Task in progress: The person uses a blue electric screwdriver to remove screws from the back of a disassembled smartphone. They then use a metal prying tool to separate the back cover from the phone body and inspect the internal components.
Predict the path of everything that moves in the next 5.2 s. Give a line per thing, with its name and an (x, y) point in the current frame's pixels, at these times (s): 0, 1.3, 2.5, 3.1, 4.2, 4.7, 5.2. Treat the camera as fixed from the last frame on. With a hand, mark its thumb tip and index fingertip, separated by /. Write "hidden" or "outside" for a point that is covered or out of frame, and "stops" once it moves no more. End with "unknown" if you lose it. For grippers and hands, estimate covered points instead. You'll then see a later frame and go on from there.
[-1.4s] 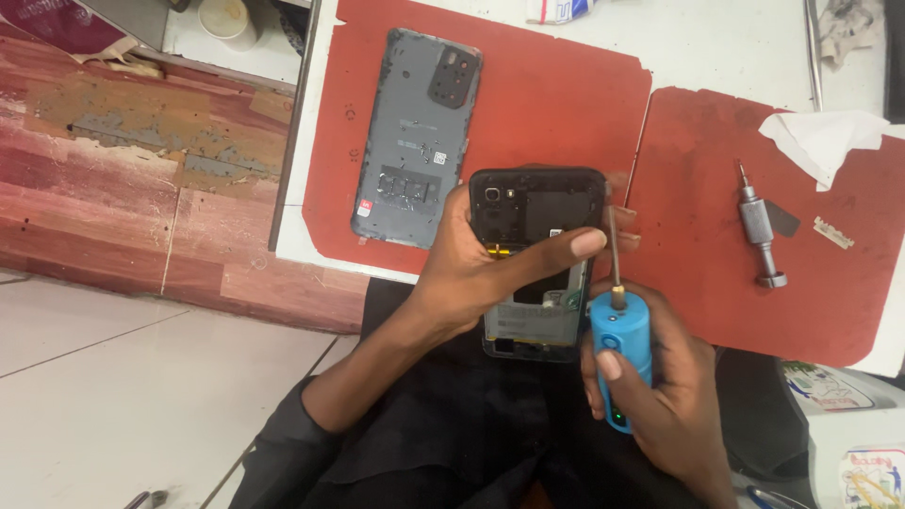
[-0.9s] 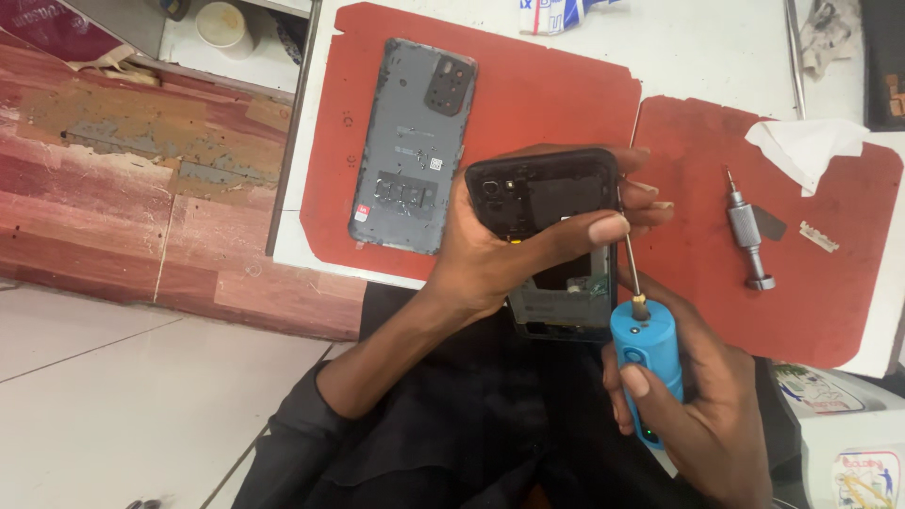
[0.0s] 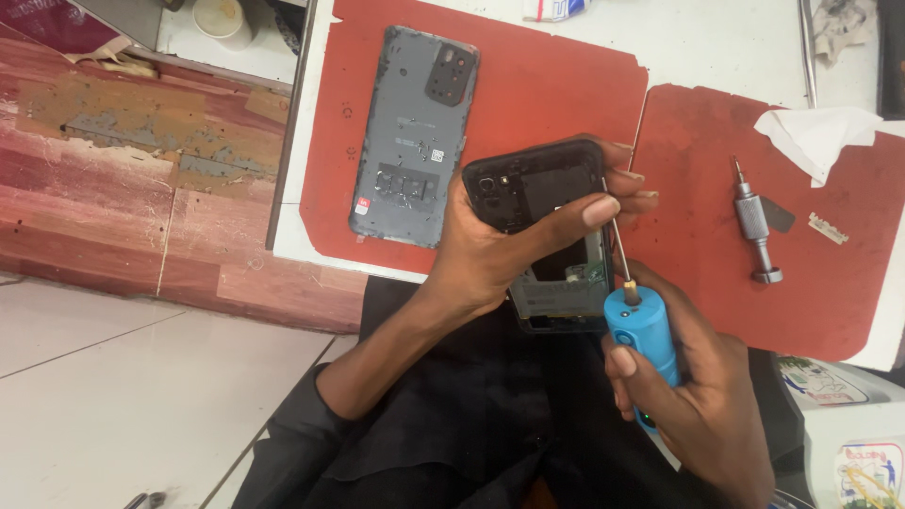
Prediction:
black smartphone with exposed battery: (544, 229) (547, 233) (547, 250) (550, 240) (533, 227) stops
blue electric screwdriver: (641, 344) (639, 340) (660, 350) (649, 342) (659, 331) (642, 345) (643, 352)
left hand: (601, 212)/(607, 173) (606, 220)/(612, 183) (589, 213)/(616, 171) (602, 222)/(613, 179) (539, 151)/(584, 124) (554, 158)/(596, 136) (558, 161)/(598, 142)
right hand: (611, 346)/(612, 270) (610, 340)/(612, 267) (635, 356)/(625, 277) (620, 343)/(616, 268) (622, 340)/(630, 265) (618, 349)/(608, 293) (614, 351)/(605, 290)

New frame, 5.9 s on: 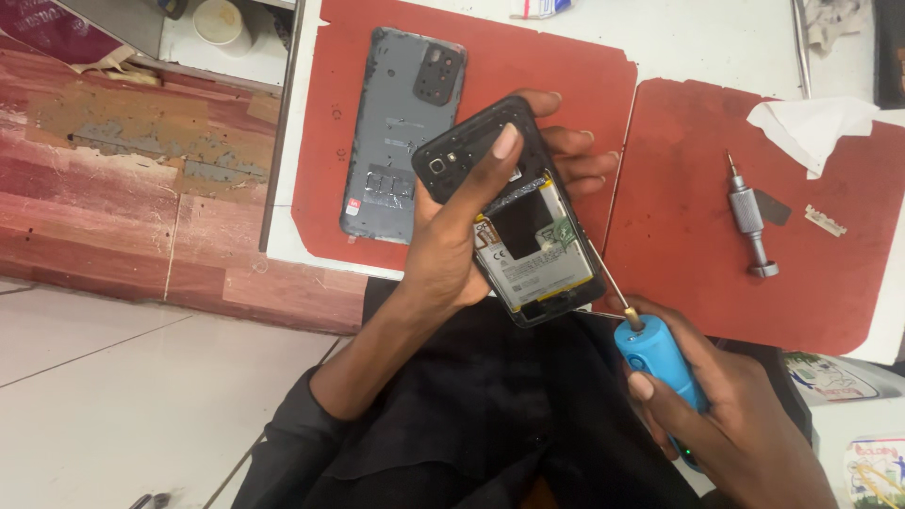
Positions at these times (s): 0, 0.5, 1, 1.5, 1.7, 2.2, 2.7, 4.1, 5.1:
black smartphone with exposed battery: (511, 211) (511, 209) (514, 218) (538, 163) (517, 154) (515, 153) (512, 156) (531, 160) (488, 149)
blue electric screwdriver: (659, 372) (646, 356) (665, 330) (674, 287) (653, 307) (632, 348) (637, 349) (653, 333) (664, 370)
left hand: (503, 139)/(551, 117) (490, 138)/(536, 116) (491, 147)/(521, 99) (608, 251)/(592, 144) (582, 196)/(577, 132) (569, 188)/(576, 135) (586, 199)/(582, 148) (578, 192)/(583, 142) (540, 176)/(539, 123)
right hand: (634, 376)/(630, 317) (619, 356)/(615, 300) (603, 343)/(643, 284) (617, 272)/(670, 224) (606, 297)/(632, 241) (606, 350)/(598, 285) (607, 348)/(594, 294) (621, 335)/(616, 268) (631, 374)/(623, 317)

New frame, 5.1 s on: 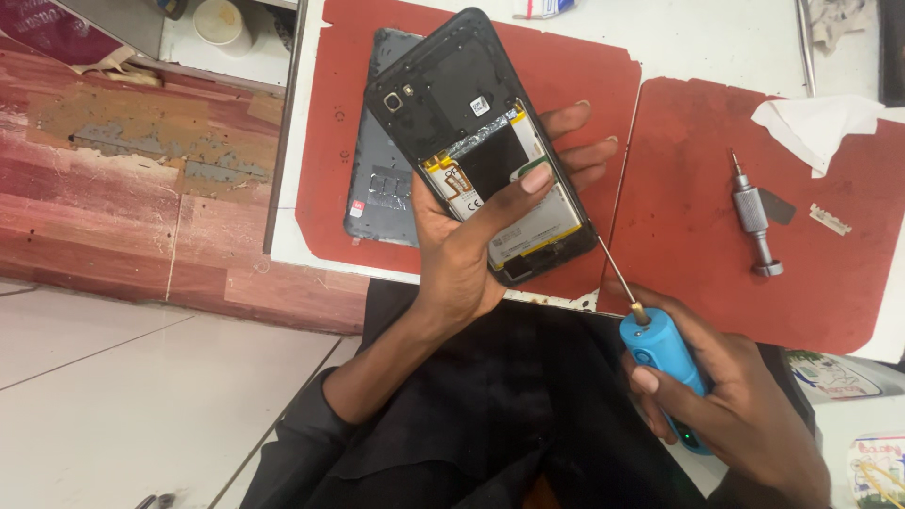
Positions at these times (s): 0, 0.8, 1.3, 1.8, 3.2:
black smartphone with exposed battery: (485, 148) (486, 150) (497, 156) (500, 162) (509, 150)
blue electric screwdriver: (665, 368) (662, 371) (657, 368) (643, 362) (683, 338)
left hand: (538, 175)/(536, 122) (541, 179)/(550, 140) (551, 191)/(569, 158) (558, 193)/(573, 167) (548, 183)/(557, 117)
right hand: (632, 372)/(623, 315) (621, 369)/(610, 308) (628, 366)/(605, 319) (618, 359)/(585, 317) (668, 349)/(635, 272)

